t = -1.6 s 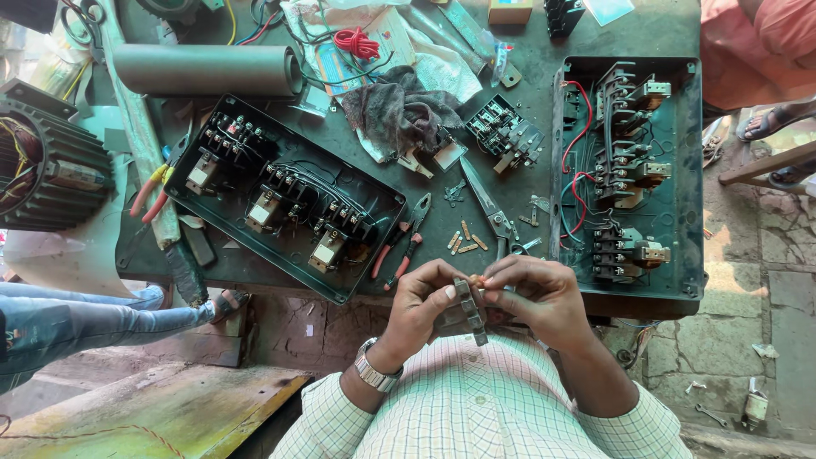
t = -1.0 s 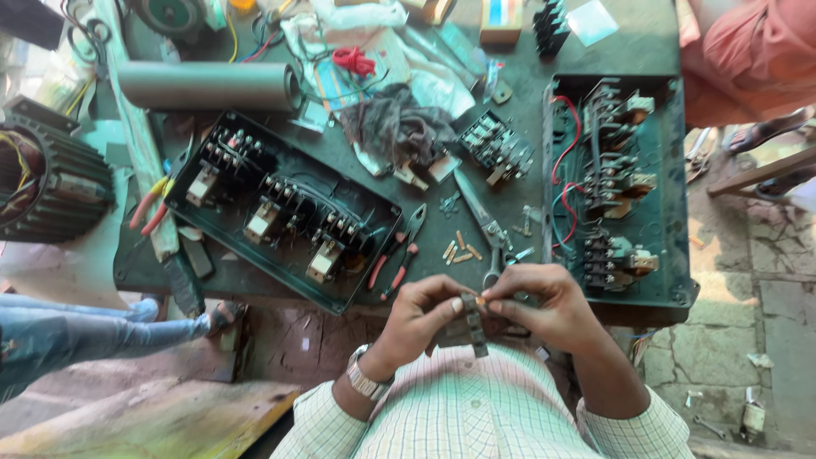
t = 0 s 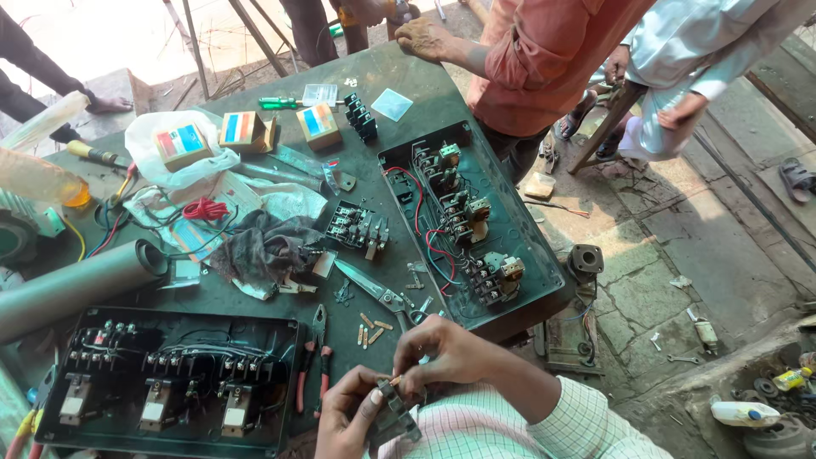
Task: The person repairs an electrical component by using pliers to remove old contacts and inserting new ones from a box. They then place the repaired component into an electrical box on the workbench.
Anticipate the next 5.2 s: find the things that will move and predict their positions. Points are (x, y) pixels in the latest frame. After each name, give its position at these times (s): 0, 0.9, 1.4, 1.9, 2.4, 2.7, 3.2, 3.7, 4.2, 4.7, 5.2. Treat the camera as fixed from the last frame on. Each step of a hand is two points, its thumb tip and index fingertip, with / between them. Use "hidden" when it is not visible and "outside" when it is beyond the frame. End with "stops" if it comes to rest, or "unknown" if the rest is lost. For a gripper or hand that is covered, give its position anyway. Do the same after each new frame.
dark grey contact carrier: (396, 414) (391, 403) (352, 407) (357, 397) (376, 407) (388, 416) (393, 417) (407, 421) (410, 416) (410, 407) (402, 412)
small copper contact strip: (389, 379) (380, 381) (334, 392) (339, 384) (358, 388) (378, 392) (382, 396) (393, 394) (395, 393) (396, 386) (391, 387)
small copper contact strip: (383, 325) (383, 325) (380, 325) (378, 352) (375, 391) (386, 405) (396, 402) (410, 404) (410, 400) (413, 389) (405, 394)
left hand: (379, 393)/(386, 388) (372, 386)/(380, 374) (327, 399)/(339, 386) (339, 398)/(342, 376) (363, 408)/(363, 381) (381, 410)/(382, 389) (382, 410)/(385, 391) (396, 414)/(398, 391) (395, 411)/(401, 390) (395, 394)/(401, 381) (389, 395)/(398, 380)
right hand: (404, 388)/(401, 377) (408, 352)/(407, 352) (387, 329)/(386, 320) (383, 340)/(385, 333) (395, 393)/(385, 391) (403, 408)/(399, 404) (405, 403)/(400, 394) (420, 406)/(418, 393) (428, 401)/(414, 393) (426, 386)/(421, 378) (419, 392)/(415, 387)

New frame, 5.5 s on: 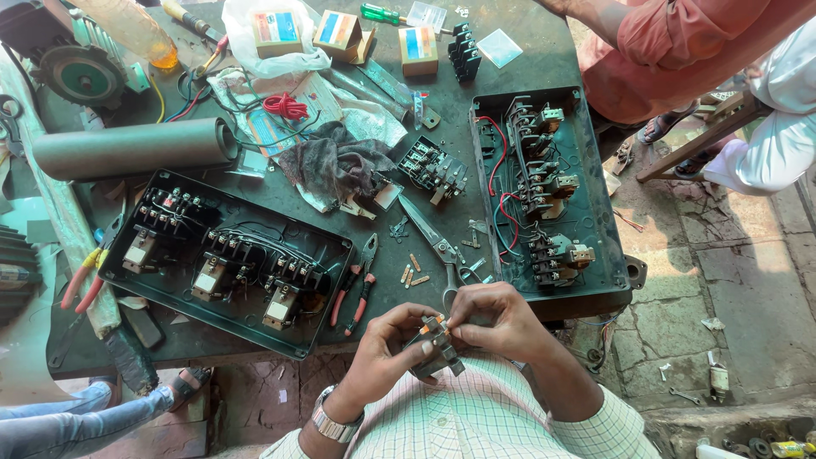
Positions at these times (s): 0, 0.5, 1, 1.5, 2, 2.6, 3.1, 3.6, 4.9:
dark grey contact carrier: (439, 348) (448, 362) (445, 366) (430, 351) (422, 334) (440, 313) (432, 315) (437, 328) (389, 334)
small copper contact strip: (431, 324) (441, 340) (441, 341) (427, 327) (434, 308) (442, 287) (440, 295) (438, 303) (386, 311)
small copper contact strip: (445, 333) (455, 350) (454, 351) hidden hidden (452, 294) (446, 307) (440, 319) (395, 326)
left hand: (432, 344)/(437, 320) (440, 357)/(446, 337) (440, 359)/(449, 337) (430, 380)/(438, 318) (425, 364)/(419, 271) (439, 342)/(428, 293) (413, 322)/(421, 284) (426, 323)/(435, 306) (381, 328)/(384, 316)
right hand: (460, 335)/(455, 331) (470, 354)/(462, 345) (466, 360)/(462, 350) (454, 340)/(448, 329) (440, 335)/(443, 308) (453, 306)/(457, 286) (450, 306)/(446, 301) (453, 322)/(454, 319) (424, 285)/(425, 280)

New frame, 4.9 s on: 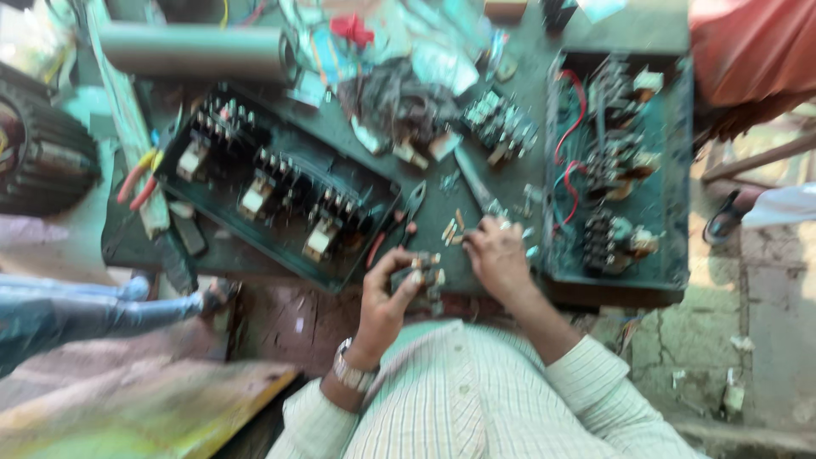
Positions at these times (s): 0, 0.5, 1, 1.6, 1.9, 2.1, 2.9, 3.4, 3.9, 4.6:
dark grey contact carrier: (425, 283) (425, 281) (439, 284) (436, 281) (428, 269) (430, 268) (434, 271) (446, 282) (448, 274) (454, 275)
small copper contact strip: (426, 260) (428, 257) (442, 261) (441, 258) (429, 242) (429, 241) (435, 244) (450, 254) stops
small copper contact strip: (432, 277) (435, 276) (445, 277) (445, 275) (433, 258) (434, 257) (439, 261) (452, 271) stops
small copper contact strip: (460, 238) (462, 249) (464, 257) (467, 267) (469, 273) (467, 283) (456, 280) (462, 289) stops
left hand: (419, 275)/(423, 265) (421, 275)/(425, 263) (435, 277)/(438, 266) (430, 284)/(439, 261) (428, 289)/(427, 245) (430, 290)/(431, 244) (429, 276)/(435, 246) (445, 286)/(447, 259) (441, 275)/(443, 253) (433, 267)/(445, 252)
right hand: (464, 243)/(465, 237) (468, 260)/(464, 259) (462, 279)/(458, 281) (465, 277)/(458, 276) (480, 282)/(483, 265) (476, 291)/(474, 283) (473, 283)/(468, 275) (470, 294)/(472, 286) (471, 285)/(468, 282) (488, 273)/(480, 293)

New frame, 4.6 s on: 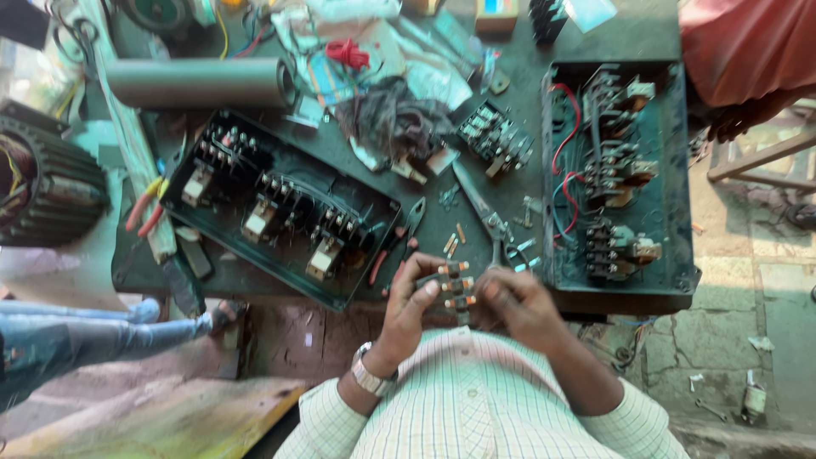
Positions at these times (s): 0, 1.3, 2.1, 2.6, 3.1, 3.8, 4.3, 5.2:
dark grey contact carrier: (455, 291) (417, 259) (406, 137) (390, 141) stops
dark grey contact carrier: (509, 150) (505, 149) (550, 203) (553, 246) (519, 257) (480, 276) (472, 283) (475, 287)
small copper contact strip: (453, 268) (412, 234) hidden hidden hidden hidden hidden hidden
small copper contact strip: (456, 284) (427, 242) hidden hidden hidden hidden hidden hidden
small copper contact strip: (460, 302) (441, 249) hidden hidden hidden hidden hidden hidden
left hand: (434, 284)/(446, 267) (426, 286)/(391, 216) (417, 168)/(408, 103) (401, 163)/(382, 93) (479, 268)/(494, 241) (472, 277)/(487, 249) (456, 293)/(464, 266) (462, 272)/(464, 268)
right hand: (490, 287)/(482, 306) (494, 161)/(509, 97) (536, 211)/(566, 168) (539, 255)/(569, 214) (507, 274)/(524, 219) (494, 285)/(495, 235) (501, 279)/(496, 256) (490, 268)/(485, 261)

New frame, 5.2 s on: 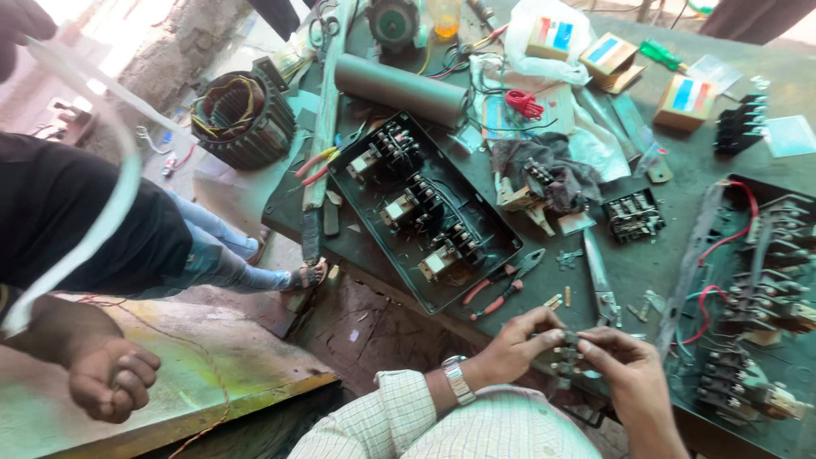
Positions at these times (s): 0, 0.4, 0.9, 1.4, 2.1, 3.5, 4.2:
dark grey contact carrier: (565, 357) (544, 356) (542, 351) (515, 326) (517, 332) (526, 340) (516, 330)
left hand: (560, 335)/(562, 333) (546, 333)/(542, 337) (537, 320)/(536, 327) (505, 307)/(511, 304) (511, 327)/(519, 310) (521, 335)/(527, 318) (510, 326)/(516, 308)
right hand: (585, 347)/(582, 338) (566, 345)/(561, 341) (577, 344)/(583, 340) (576, 323)/(584, 315) (555, 306)/(565, 300) (615, 325)/(613, 311) (607, 320)/(618, 303)

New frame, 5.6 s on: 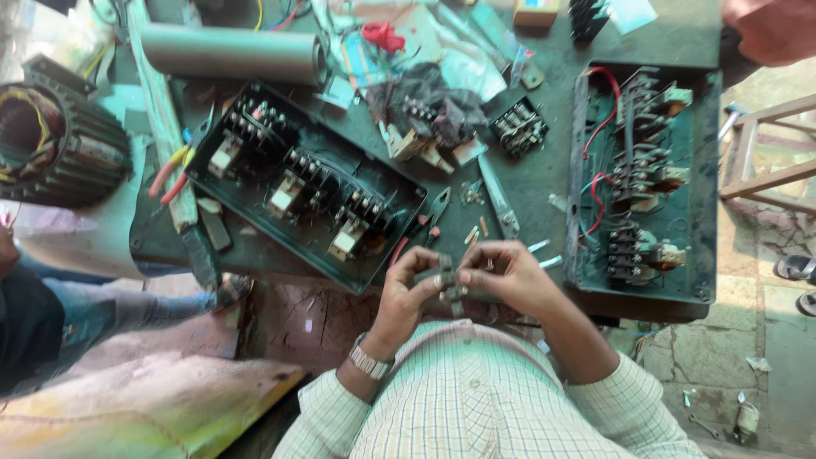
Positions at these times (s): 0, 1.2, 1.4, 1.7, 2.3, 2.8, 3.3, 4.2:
dark grey contact carrier: (447, 287) (450, 305) (451, 307) (454, 313) (459, 321) (461, 322) (444, 291) (462, 291)
left hand: (441, 279)/(441, 266) (447, 305)/(457, 283) (449, 307)/(454, 288) (444, 313)/(452, 291) (450, 319)/(458, 298) (448, 319)/(456, 298) (435, 288)/(438, 254) (459, 300)/(458, 257)
right hand: (463, 280)/(464, 278) (465, 298)/(465, 296) (466, 302)/(463, 297) (468, 309)/(469, 301) (473, 313)/(476, 305) (494, 301)/(495, 293) (481, 198)/(483, 194) (484, 299)/(481, 293)

